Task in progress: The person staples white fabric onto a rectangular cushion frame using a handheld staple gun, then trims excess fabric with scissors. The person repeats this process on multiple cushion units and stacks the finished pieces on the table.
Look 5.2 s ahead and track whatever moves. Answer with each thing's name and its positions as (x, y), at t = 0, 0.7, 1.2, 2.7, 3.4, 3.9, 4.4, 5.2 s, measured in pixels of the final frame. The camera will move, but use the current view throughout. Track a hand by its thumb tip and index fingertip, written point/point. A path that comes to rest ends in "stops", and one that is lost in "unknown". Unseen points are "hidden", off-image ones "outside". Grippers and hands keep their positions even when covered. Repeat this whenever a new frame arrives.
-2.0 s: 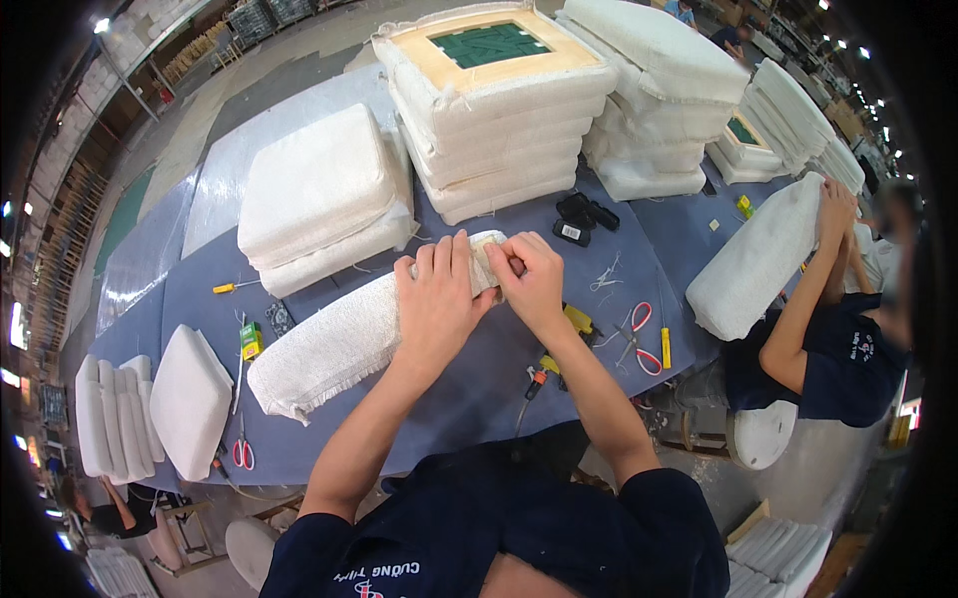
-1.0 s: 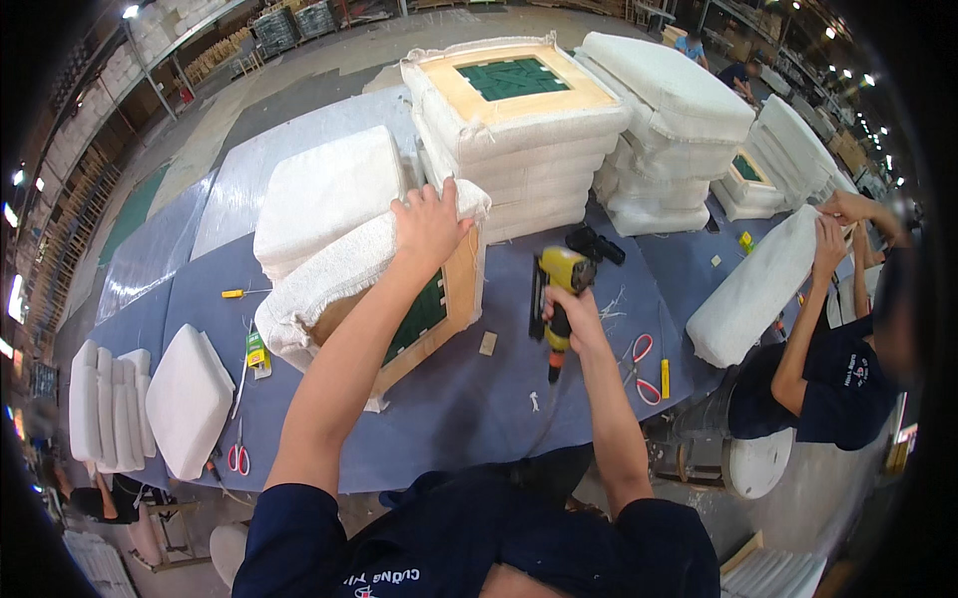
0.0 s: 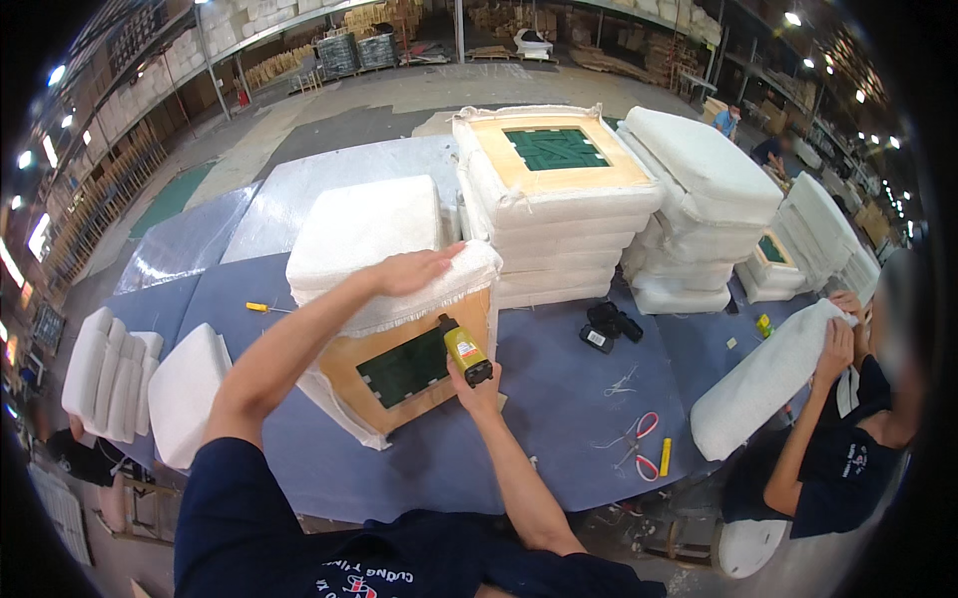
white fabric-covered cushion frame: (401, 341) (397, 342) (396, 340) (428, 357) (399, 397) stops
yellow and black staple gun: (465, 353) (507, 327) (472, 360) (551, 460) (522, 388) (494, 371) (496, 370) (506, 382)
left hand: (450, 266)/(465, 247) (457, 301)/(485, 267) (423, 276)/(441, 255) (433, 428)/(449, 387) (374, 428)/(386, 421) (282, 381)/(279, 375) (279, 383)/(275, 387) (289, 400)/(290, 407)
right hand: (451, 360)/(460, 360) (481, 332)/(483, 329) (447, 366)/(454, 357) (546, 464)/(529, 458) (569, 336)/(511, 311) (504, 365)/(457, 337) (502, 370)/(461, 326) (522, 375)/(478, 339)

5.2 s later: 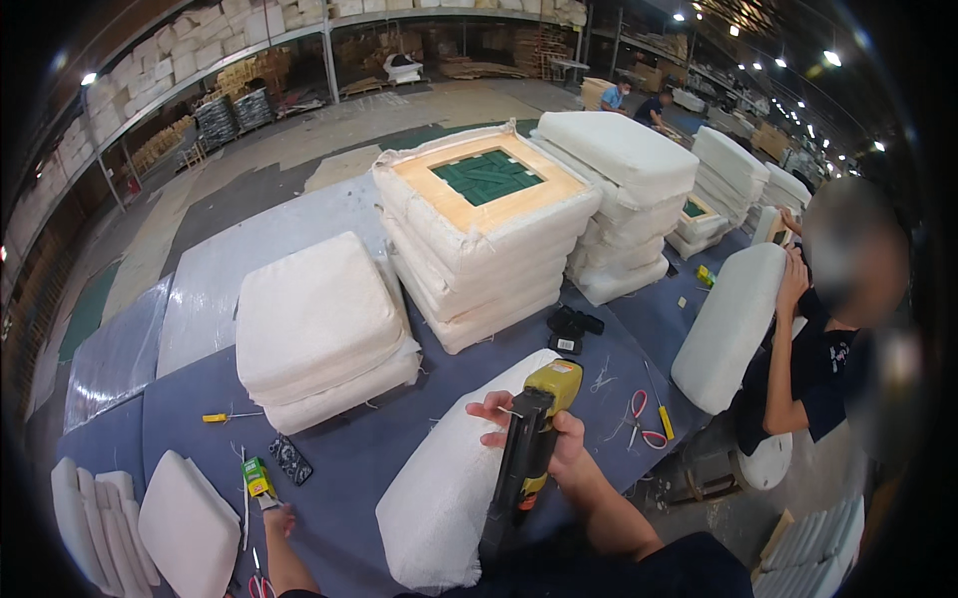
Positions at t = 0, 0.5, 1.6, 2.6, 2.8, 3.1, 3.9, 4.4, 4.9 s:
yellow and black staple gun: (536, 426) (497, 416) (483, 399) (542, 410) (536, 431) (535, 445) (551, 419) (563, 427) (566, 432)
strip of silver staples: hidden (300, 459) hidden (546, 398) (534, 432) (537, 431) (546, 430) (566, 418) (567, 426)
left hand: (285, 506)/(289, 513) (309, 483)/(302, 461) (477, 453)/(421, 340) (525, 529)/(539, 441) (527, 533)/(539, 464) (517, 539)/(524, 461) (551, 499)/(531, 373) (559, 517)/(580, 450) (553, 524)/(578, 466)
right hand: (559, 417)/(498, 398) (511, 389)/(479, 391) (509, 348)/(476, 377) (572, 366)/(519, 370) (574, 382)/(515, 387) (573, 411)/(519, 424) (581, 381)/(525, 395) (590, 384)/(535, 383) (593, 385)/(545, 389)

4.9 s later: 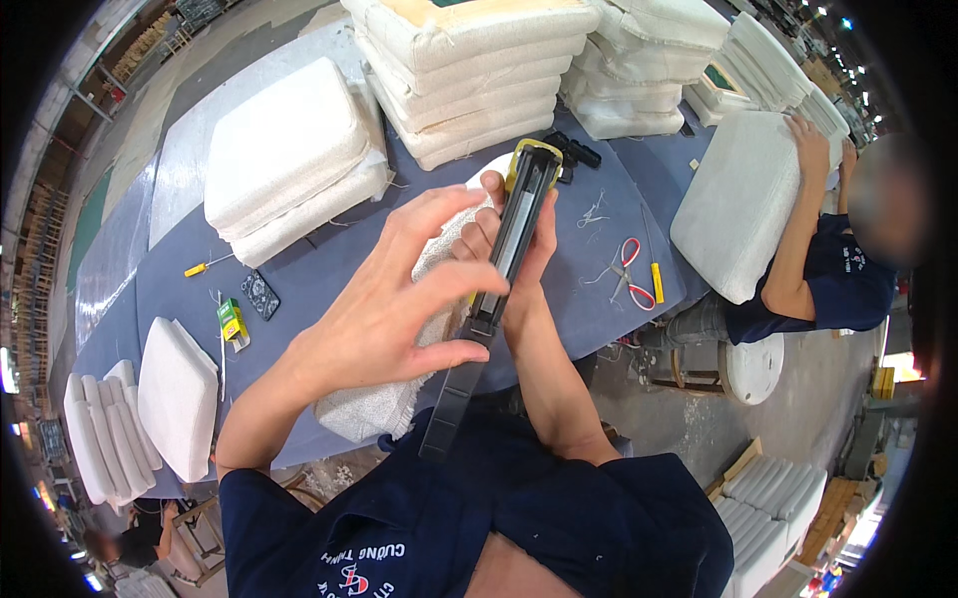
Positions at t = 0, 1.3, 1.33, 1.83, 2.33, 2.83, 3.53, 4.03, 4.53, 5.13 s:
white fabric-covered cushion frame: (404, 336) (404, 336) (404, 336) (404, 336) (404, 336) (404, 336) (404, 336) (354, 238) (349, 215) (333, 185)
yellow and black staple gun: (513, 239) (242, 141) (243, 140) (350, 85) (385, 174) (406, 190) (420, 180) (516, 254) (420, 247) (378, 219)
strip of silver staples: (515, 232) hidden hidden (255, 183) (323, 202) hidden hidden hidden hidden hidden
left hand: (476, 355)/(499, 268) (209, 188)/(240, 164) (212, 190)/(242, 161) (224, 166)/(244, 150) (302, 184)/(298, 171) (357, 279)/(311, 167) (308, 196)/(311, 145) (288, 254)/(287, 209) (354, 141)/(372, 123) (312, 137)/(327, 118)
right hand: (554, 187)/(487, 179) (222, 135)/(234, 127) (211, 138)/(224, 124) (350, 41)/(339, 69) (413, 139)/(387, 174) (433, 153)/(396, 173) (450, 152)/(417, 169) (487, 284)/(487, 242) (407, 262)/(410, 230) (366, 247)/(377, 206)

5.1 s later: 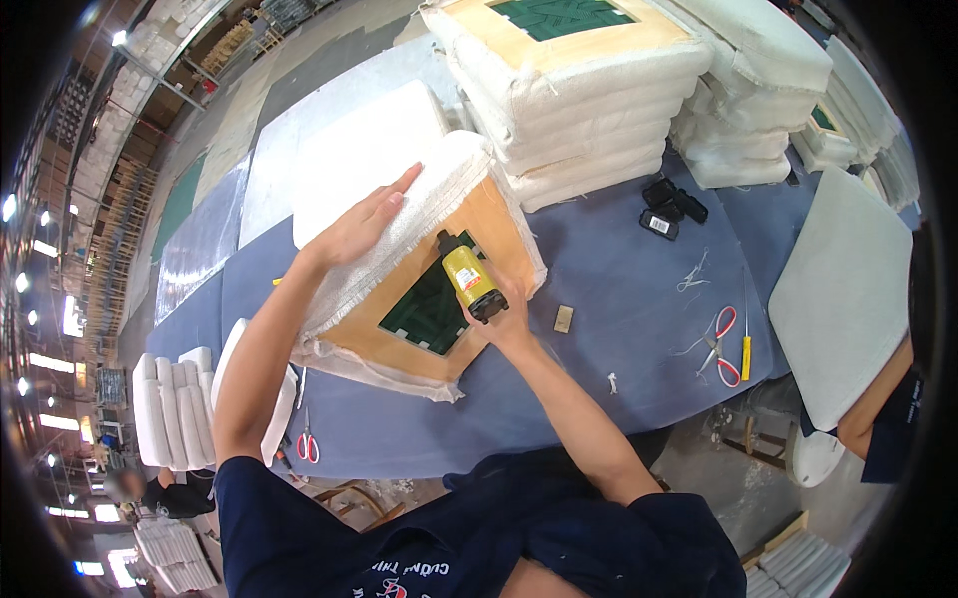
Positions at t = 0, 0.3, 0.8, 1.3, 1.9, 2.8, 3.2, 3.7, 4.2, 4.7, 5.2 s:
white fabric-covered cushion frame: (419, 272) (423, 281) (432, 287) (416, 295) (419, 311) (406, 316) (406, 325) (405, 318) (404, 336) (404, 332) (397, 329)
yellow and black staple gun: (472, 278) (489, 259) (492, 257) (483, 244) (477, 267) (449, 272) (431, 312) (435, 296) (452, 328) (424, 355) (432, 332)
left hand: (400, 195)/(418, 170) (415, 223)/(431, 182) (431, 240)/(449, 188) (380, 223)/(393, 190) (408, 264)/(419, 208) (377, 271)/(380, 223) (379, 298)/(390, 230) (353, 292)/(349, 248) (374, 316)/(374, 262) (368, 332)/(381, 268) (351, 378)/(329, 290)
right hand: (458, 306)/(472, 264) (469, 283)/(480, 255) (468, 272)/(472, 257) (458, 259)/(468, 239) (453, 286)/(457, 268) (429, 292)/(432, 275) (414, 329)/(422, 317) (414, 314)/(420, 299) (422, 342)/(427, 326) (405, 367)/(409, 351) (413, 346)/(417, 334)

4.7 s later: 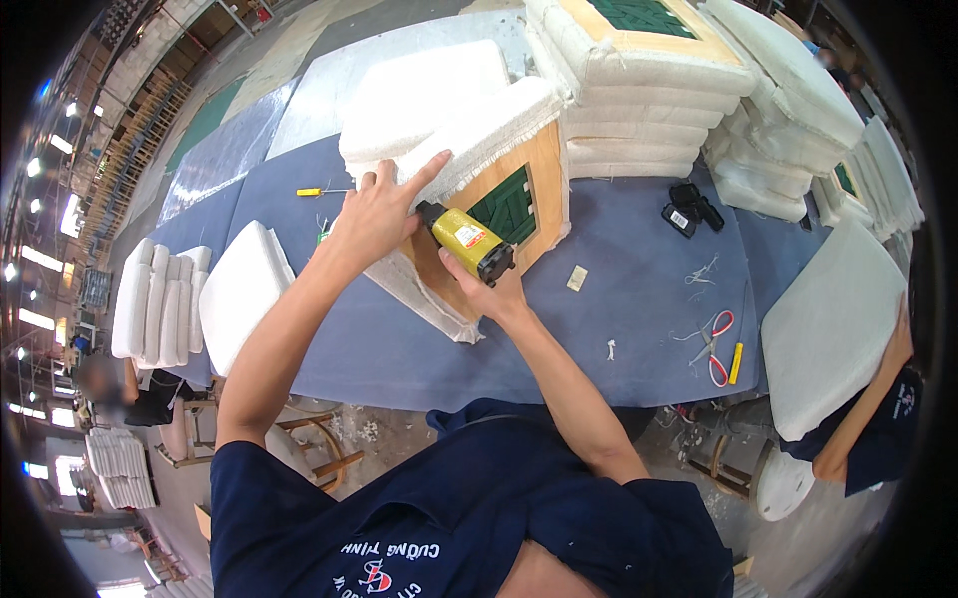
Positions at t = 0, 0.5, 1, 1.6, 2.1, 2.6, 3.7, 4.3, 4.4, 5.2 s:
white fabric-covered cushion frame: (467, 202) (462, 200) (462, 199) (480, 209) (542, 273) (473, 202) (539, 301) (524, 270) (513, 262) (533, 289)
yellow and black staple gun: (467, 244) (476, 227) (453, 260) (540, 288) (655, 305) stops
small tan card: (576, 278) (576, 278) (576, 278) (576, 278) hidden hidden hidden hidden hidden (716, 276)
left hand: (411, 219)/(445, 160) (384, 257)/(388, 169) (370, 257)/(408, 195) (404, 299)/(369, 211) (508, 379)/(444, 310) (322, 328)/(276, 286) (535, 321)/(591, 280) (591, 269)/(585, 196) (567, 252)/(560, 179) (611, 296)/(605, 216)
right hand: (442, 255)/(447, 245) (453, 239)/(457, 234) (430, 281)/(448, 249) (524, 305)/(537, 287) (544, 347)/(522, 274) (667, 224)/(686, 195) (618, 342)/(602, 339) (589, 309)/(578, 312) (607, 303)/(599, 296) (705, 275)/(704, 275)

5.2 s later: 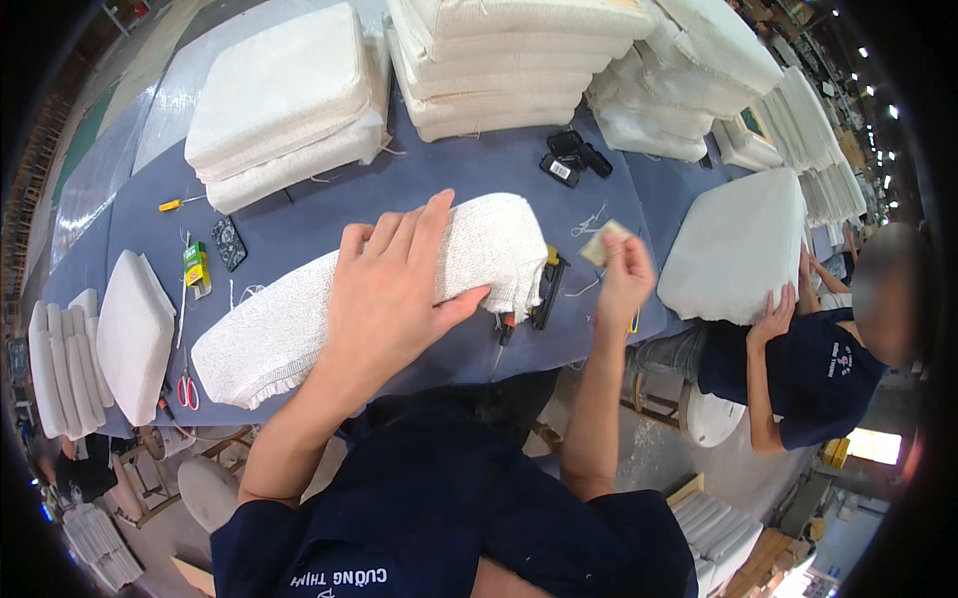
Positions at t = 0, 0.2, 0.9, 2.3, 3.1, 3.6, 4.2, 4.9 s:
white fabric-covered cushion frame: (374, 302) (360, 301) (356, 291) (340, 240) (337, 224) stops
yellow and black staple gun: (545, 284) (545, 284) (545, 284) (489, 204) (406, 224) (432, 184) (382, 270) (388, 227)
small tan card: (605, 244) (521, 252) (476, 231) (579, 295) stops
left hand: (473, 290)/(450, 199) (475, 289)/(446, 196) (466, 271)/(447, 181) (423, 161)/(455, 89) (359, 147)/(380, 96) (360, 161)/(387, 98) (300, 141)/(324, 120) (321, 199)/(350, 132)
right hand: (592, 236)/(591, 236) (510, 238)/(530, 252) (464, 206)/(501, 219) (457, 210)/(463, 195) (400, 234)/(419, 212) (400, 199)/(405, 179) (365, 288)/(387, 253) (365, 252)/(387, 213)

